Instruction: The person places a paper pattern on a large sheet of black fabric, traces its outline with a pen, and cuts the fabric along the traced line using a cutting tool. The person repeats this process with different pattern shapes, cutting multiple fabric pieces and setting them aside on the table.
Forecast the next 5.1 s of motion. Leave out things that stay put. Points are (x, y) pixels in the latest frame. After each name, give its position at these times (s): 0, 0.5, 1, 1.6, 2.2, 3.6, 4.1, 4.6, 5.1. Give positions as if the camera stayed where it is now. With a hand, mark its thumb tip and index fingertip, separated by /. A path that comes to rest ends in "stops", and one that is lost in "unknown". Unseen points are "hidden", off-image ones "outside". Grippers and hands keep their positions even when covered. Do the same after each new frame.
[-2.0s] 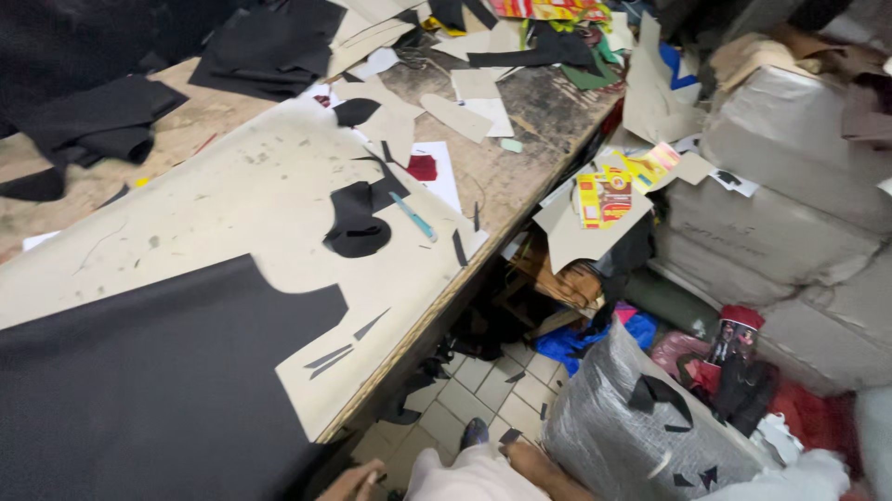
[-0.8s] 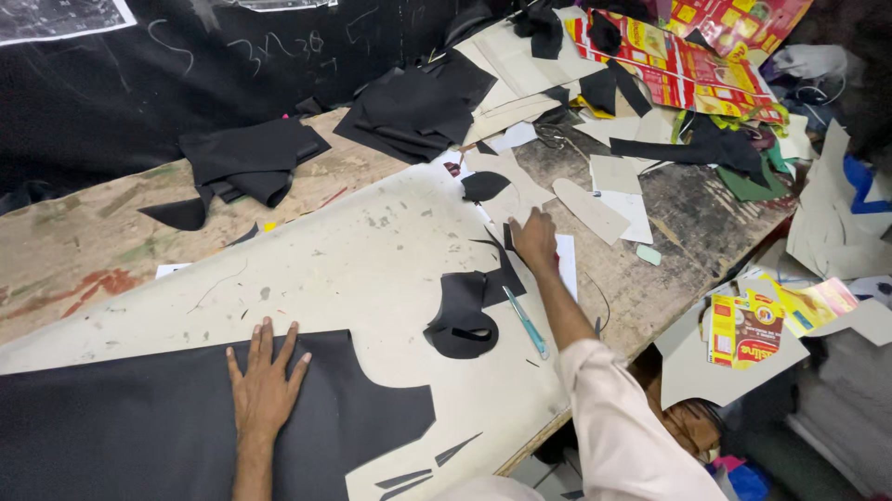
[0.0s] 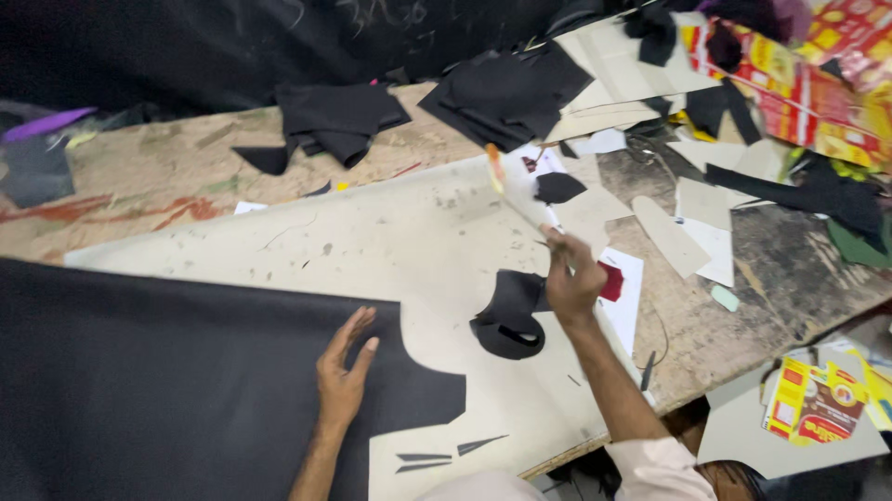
curved cardboard pattern: (519, 198) (327, 383) (329, 391) (333, 396) (327, 390) (340, 361) (382, 345) (380, 358) (372, 355)
left hand: (375, 339)/(364, 307) (310, 357)/(297, 324) (311, 355)/(302, 324) (307, 359)/(305, 335) (309, 358)/(282, 326) (266, 378)/(256, 351) (379, 410)/(357, 334) (365, 430)/(361, 347) (356, 428)/(355, 346)
right hand: (557, 242)/(562, 236) (380, 429)/(359, 414) (431, 411)/(425, 395) (422, 416)/(412, 398) (413, 417)/(418, 382) (374, 448)/(380, 412) (374, 475)/(369, 446) (409, 462)/(399, 440) (435, 443)/(429, 426)

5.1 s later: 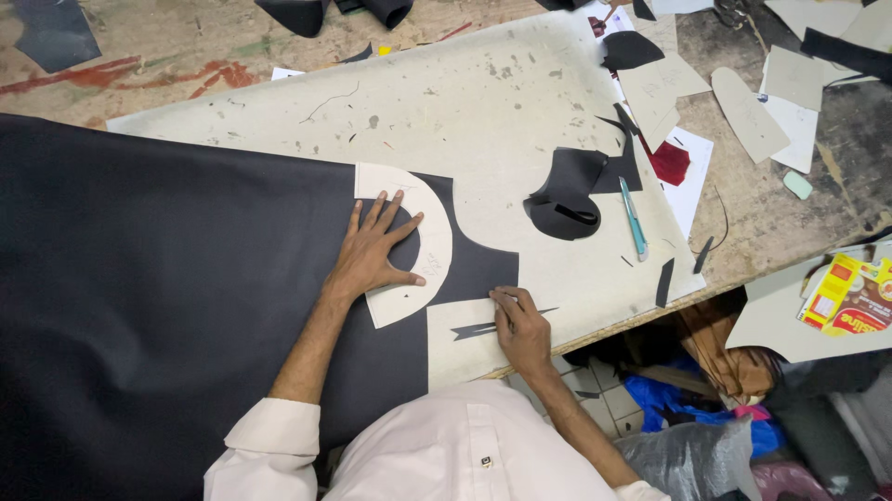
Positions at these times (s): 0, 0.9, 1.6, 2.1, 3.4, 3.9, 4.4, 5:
curved cardboard pattern: (435, 230) (383, 211) (403, 264) (399, 276) (665, 208) (416, 271) (457, 279) (409, 218)
left hand: (426, 292)/(421, 218) (416, 248)/(417, 209) (408, 235)/(376, 177) (404, 283)/(378, 199) (335, 307)/(327, 287) (390, 241)/(384, 202) (417, 272)/(412, 242) (395, 176)/(394, 163)
right hand: (499, 308)/(494, 293) (501, 304)/(502, 285) (452, 320)/(463, 281) (459, 325)/(464, 293) (708, 249)/(721, 239) (485, 293)/(480, 280) (497, 289)/(501, 274) (431, 236)/(435, 217)

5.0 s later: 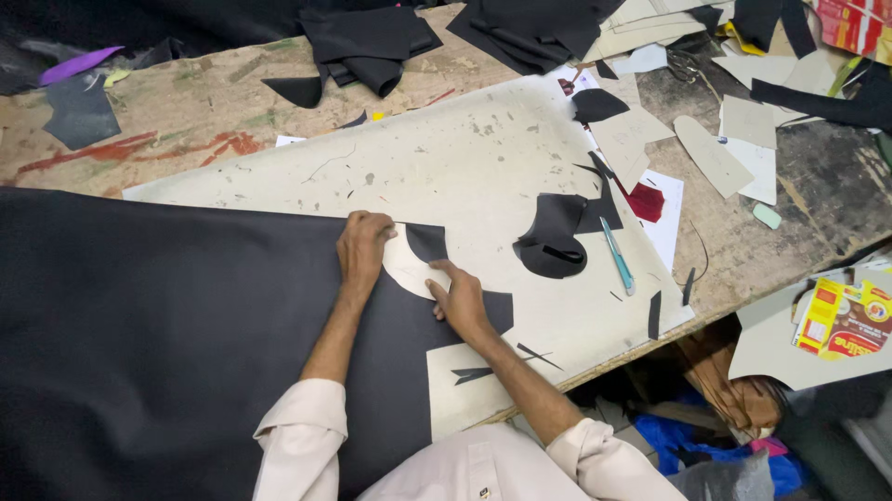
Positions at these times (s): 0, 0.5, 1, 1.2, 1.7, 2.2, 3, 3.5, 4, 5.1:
teal utility knife: (617, 256) (617, 256) (617, 256) (617, 256) (617, 256) (617, 256) (617, 256) (617, 256) (612, 251) (417, 242)
left hand: (392, 230)/(390, 218) (401, 247)/(394, 223) (398, 247)/(389, 223) (397, 247)/(390, 223) (397, 248)/(389, 225) (406, 263)/(395, 229) (403, 262)/(396, 230) (417, 295)/(392, 233) (420, 295)/(393, 233) (426, 288)/(406, 235)
right hand: (428, 283)/(431, 265) (424, 269)/(429, 253) (442, 304)/(444, 289) (443, 302)/(443, 290) (442, 303)/(447, 292) (436, 298)/(441, 288) (436, 304)/(432, 285) (453, 338)/(437, 307) (608, 255)/(617, 249) (419, 252)/(418, 233)

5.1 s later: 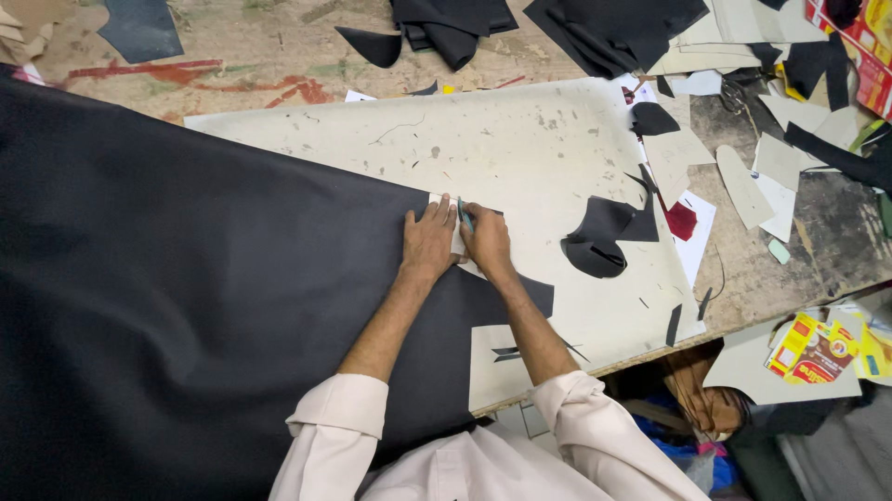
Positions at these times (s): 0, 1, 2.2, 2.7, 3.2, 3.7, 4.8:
curved cardboard pattern: (450, 232) (447, 249) (443, 219) (444, 230) (439, 232) (440, 233) (454, 262)
teal utility knife: (464, 216) (503, 252) (423, 211) (433, 239) (461, 268) (471, 272) (498, 294)
left hand: (461, 262)/(451, 206) (442, 264)/(456, 211) (434, 229)/(437, 206) (439, 241)/(450, 206) (459, 231)/(461, 188) (435, 232)/(465, 178) (451, 268)/(454, 190)
right hand: (463, 225)/(464, 207) (503, 262)/(482, 248) (428, 237)/(431, 222) (427, 248)/(431, 226) (450, 270)/(448, 262) (469, 281)/(457, 271) (499, 303)/(476, 290)

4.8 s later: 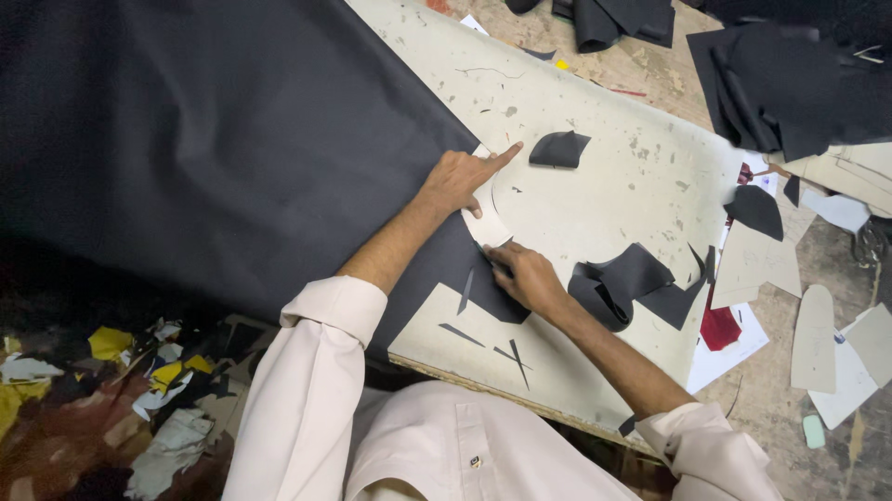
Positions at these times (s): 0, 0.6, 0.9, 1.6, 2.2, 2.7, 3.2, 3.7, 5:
curved cardboard pattern: (482, 212) (481, 207) (479, 204) (492, 188) (497, 172) (508, 177) (528, 172) (521, 170) (600, 148)
teal utility knife: (502, 259) (545, 237) (536, 213) (502, 222) (526, 203) (477, 210) (481, 192) (523, 192) (596, 190)
curved black fabric band: hidden hidden hidden hidden (480, 200) (483, 174) (496, 157) (488, 177) (609, 151)
left hand: (477, 218)/(520, 139) (476, 211)/(518, 138) (476, 210)/(514, 142) (472, 178)/(468, 125) (467, 159)/(473, 127) (467, 159)/(476, 128) (474, 159)/(485, 129) (475, 154)/(485, 122) (450, 132)/(468, 93)
right hand: (499, 271)/(486, 247) (517, 251)/(498, 246) (514, 245)/(500, 242) (497, 228)/(516, 212) (516, 206)/(527, 199) (483, 220)/(484, 197) (473, 198)/(477, 181) (522, 195)/(529, 176) (581, 195)/(611, 167)

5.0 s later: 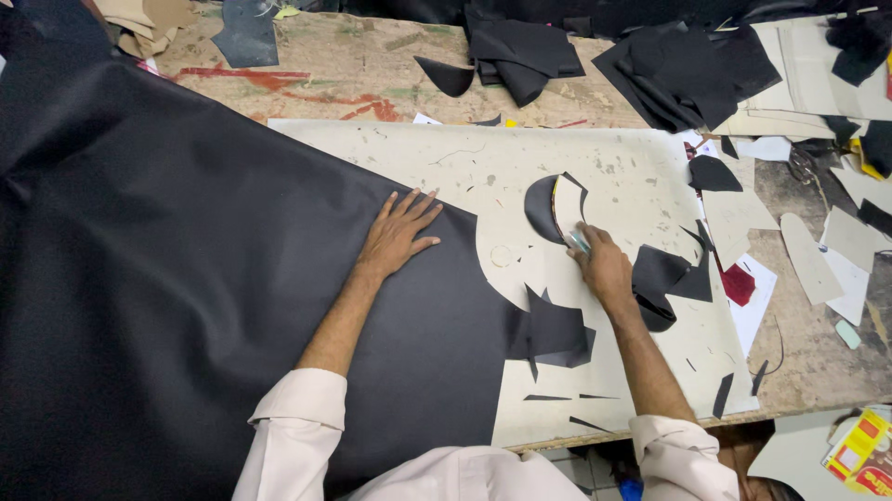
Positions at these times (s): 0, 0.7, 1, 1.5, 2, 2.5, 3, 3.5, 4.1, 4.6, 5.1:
curved cardboard pattern: (566, 209) (434, 234) (435, 234) (432, 237) (430, 242) (432, 247) (432, 244) (430, 244) (432, 242) (436, 249) (439, 246)
teal utility knife: (578, 244) (440, 269) (436, 269) (430, 269) (436, 284) (447, 315) (446, 309) (442, 309) (447, 307) (443, 312) (464, 241)
left hand: (438, 244)/(439, 207) (413, 216)/(428, 194) (425, 229)/(431, 197) (424, 221)/(426, 203) (421, 218)/(425, 201) (414, 230)/(425, 201) (418, 226)/(427, 195) (415, 224)/(427, 196) (412, 218)/(424, 198) (447, 271)/(429, 207) (441, 268)/(435, 209)
right hand: (568, 252)/(582, 220) (436, 279)/(444, 249) (434, 278)/(440, 247) (437, 279)/(436, 244) (441, 296)/(444, 257) (451, 325)/(452, 288) (453, 321)/(455, 283) (452, 321)/(454, 285) (451, 321)/(453, 282) (452, 321)/(452, 286) (457, 229)/(461, 213)

